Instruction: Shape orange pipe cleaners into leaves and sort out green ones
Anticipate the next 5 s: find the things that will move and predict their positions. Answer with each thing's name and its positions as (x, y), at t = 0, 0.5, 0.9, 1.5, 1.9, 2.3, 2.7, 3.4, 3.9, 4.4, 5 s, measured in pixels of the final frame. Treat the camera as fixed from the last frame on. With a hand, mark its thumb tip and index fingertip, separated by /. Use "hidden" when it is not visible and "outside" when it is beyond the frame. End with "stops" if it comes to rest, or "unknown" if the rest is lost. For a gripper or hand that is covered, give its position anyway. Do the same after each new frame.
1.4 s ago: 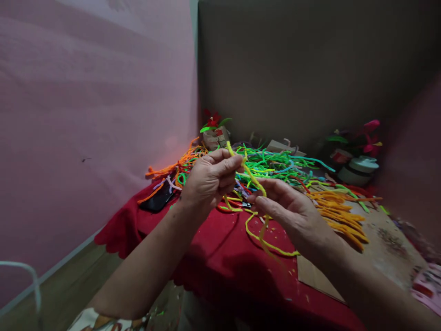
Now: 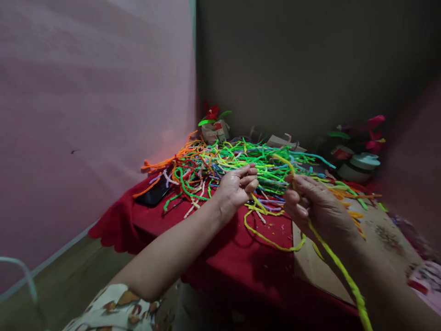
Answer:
yellow pipe cleaner: (318, 237) (325, 241) (331, 236) (329, 242) (289, 254) (284, 260) (285, 261) (291, 260) (287, 255) stops
yellow pipe cleaner: (258, 202) (266, 200) (259, 180) (261, 225) (260, 215) stops
scissors with red and yellow handles: (230, 198) (230, 198) (230, 198) (236, 198) (238, 198) (236, 199) (207, 172) (245, 208) (240, 207) (241, 208) (242, 212)
left hand: (251, 165)/(252, 163) (252, 153)/(256, 153) (243, 125)/(249, 126) (260, 182)/(265, 181) (227, 194)/(230, 196) (221, 193)/(227, 192) (195, 168)/(193, 174) (230, 213)/(229, 220) (224, 209)/(223, 217) (225, 209)/(223, 214) (222, 220)/(226, 223)
right hand: (294, 178)/(288, 179) (303, 182)/(297, 183) (318, 181)/(313, 181) (316, 187)/(311, 188) (266, 206)/(266, 207) (254, 213)/(255, 218) (256, 211)/(256, 217) (267, 205)/(266, 208) (270, 206)/(269, 203) stops

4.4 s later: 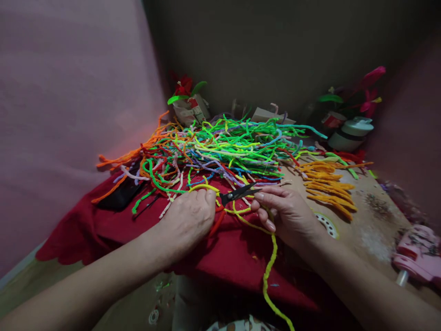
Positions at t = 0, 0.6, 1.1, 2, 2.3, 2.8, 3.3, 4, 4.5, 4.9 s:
scissors with red and yellow handles: (222, 200) (224, 205) (218, 202) (221, 208) (221, 209) stops
left hand: (204, 204)/(204, 208) (201, 217)/(208, 218) (197, 212)/(202, 214) (200, 218)/(206, 220) (200, 219)/(206, 221) (201, 222)/(205, 225) (200, 221)/(207, 226) stops
right hand: (254, 195)/(255, 193) (256, 196)/(256, 193) (259, 189)/(257, 187) (255, 196)/(254, 194) (256, 196)/(256, 195) (254, 197)/(256, 201) (255, 197)/(259, 205) (253, 199)/(258, 206) (253, 200)/(254, 203) (254, 201)/(254, 204)

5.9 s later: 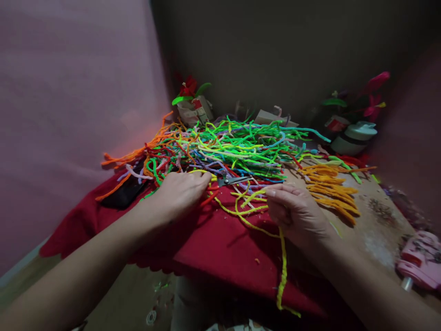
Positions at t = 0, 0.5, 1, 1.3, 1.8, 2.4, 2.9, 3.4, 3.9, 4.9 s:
yellow pipe cleaner: (284, 253) (283, 243) (280, 248) (273, 246) (235, 189) (224, 173) (232, 168) (227, 216) (242, 218) (265, 224)
yellow pipe cleaner: (256, 228) (256, 228) (256, 228) (256, 228) (256, 228) (256, 228) (256, 228) (256, 228) (256, 227) (270, 232)
yellow pipe cleaner: (238, 213) (238, 213) (238, 213) (238, 213) (238, 213) (238, 213) (238, 213) (238, 213) (248, 209) (271, 214)
scissors with red and yellow handles: (219, 182) (231, 171) stops
left hand: (199, 185)/(203, 186) (221, 168)/(225, 166) (262, 182)/(263, 192) (247, 167)/(247, 179) (207, 134)/(208, 141) (193, 123)/(198, 130) (181, 125)/(186, 123) (195, 166)/(196, 160) (229, 214)/(225, 218) (249, 223)/(244, 222)
right hand: (266, 192)/(271, 197) (268, 185)/(266, 193) (258, 194)/(258, 199) (252, 199)/(248, 206) (250, 205)/(241, 210) (252, 192)/(249, 199) (265, 187)/(261, 194) (286, 218)/(279, 220) (281, 229)/(277, 240) (326, 217)/(306, 208)

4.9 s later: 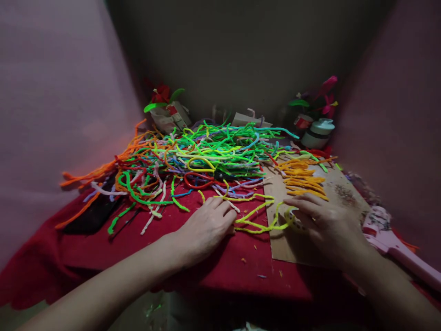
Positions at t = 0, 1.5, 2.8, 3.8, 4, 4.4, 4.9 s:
yellow pipe cleaner: (248, 223) (241, 215) (222, 221) (214, 156) (226, 150) (232, 154) (298, 82)
yellow pipe cleaner: (252, 231) (245, 216) (225, 223) (220, 158) (230, 153) (236, 161) (265, 104)
yellow pipe cleaner: (252, 213) (243, 212) (222, 219) (210, 157) (220, 154) (224, 162) (213, 156)
left hand: (233, 225)/(229, 225) (212, 225)/(217, 226) (206, 226)/(211, 223) (193, 194)/(195, 180) (224, 200)/(222, 198) (252, 219)/(246, 227) (161, 191)/(162, 191)
right hand: (299, 208)/(283, 202) (285, 178)/(279, 174) (241, 222)/(227, 215) (244, 187)/(242, 191) (246, 185)/(243, 186) (246, 192)/(240, 191) (281, 165)/(275, 163)

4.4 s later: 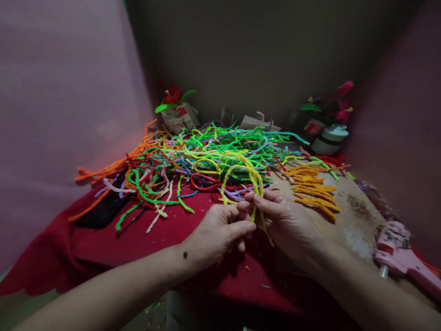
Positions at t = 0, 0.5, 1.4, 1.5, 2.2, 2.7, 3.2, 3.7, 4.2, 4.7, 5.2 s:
yellow pipe cleaner: (241, 158) (315, 90) (217, 233) (214, 242) (231, 243) stops
yellow pipe cleaner: (245, 165) (279, 109) (212, 223) (214, 229) (233, 230) stops
yellow pipe cleaner: (233, 166) (222, 160) (221, 146) (239, 177) (276, 196) (279, 197) (280, 198) (287, 191) (285, 188) (289, 184) (291, 177)
scissors with red and yellow handles: (219, 176) (219, 176) (219, 176) (219, 176) (219, 176) (207, 174) (218, 175) (214, 216) (217, 218) (217, 222) (217, 225)
left hand: (258, 226)/(252, 234) (169, 191)/(170, 191) (185, 184)/(186, 187) (207, 199)/(209, 204) (205, 181)/(208, 182) (203, 168)/(204, 167) (209, 190)/(202, 191) (196, 227)/(197, 232) (193, 226)/(198, 232) (196, 228)/(197, 235) (193, 232)/(197, 237)
right hand: (254, 197)/(247, 196) (293, 172)/(286, 170) (240, 239)/(237, 229) (239, 236)/(232, 221) (246, 202)/(247, 207) (249, 204)/(250, 204) (252, 205)/(256, 204) (257, 201)/(263, 195) (258, 204)/(264, 199) stops

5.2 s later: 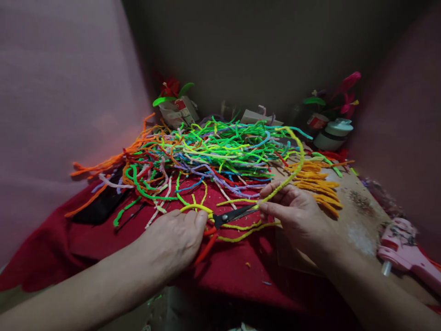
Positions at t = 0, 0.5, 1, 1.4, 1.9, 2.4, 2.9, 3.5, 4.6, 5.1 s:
yellow pipe cleaner: (295, 173) (285, 177) (290, 176) (289, 177) (288, 181) (292, 185) (278, 188) (301, 198) (344, 209) (339, 207)
scissors with red and yellow handles: (216, 222) (217, 222) (216, 226) (218, 227) (225, 187) (233, 184) (216, 189) (220, 192) (219, 227) (215, 229)
left hand: (192, 228)/(196, 233) (192, 230)/(198, 235) (194, 235)/(198, 240) (194, 236)/(201, 242) (247, 223)/(235, 214) (239, 218)/(234, 210) (237, 217)/(230, 212) (245, 219)/(237, 214) (194, 237)/(204, 243) (186, 240)/(195, 245)
right hand: (259, 204)/(264, 195) (259, 208)/(263, 197) (261, 204)/(267, 193) (260, 208)/(266, 195) (253, 214)/(260, 204) (256, 207)/(250, 208) (246, 215)/(242, 215) (244, 219)/(243, 219) (267, 203)/(263, 203) (265, 205)/(262, 205)

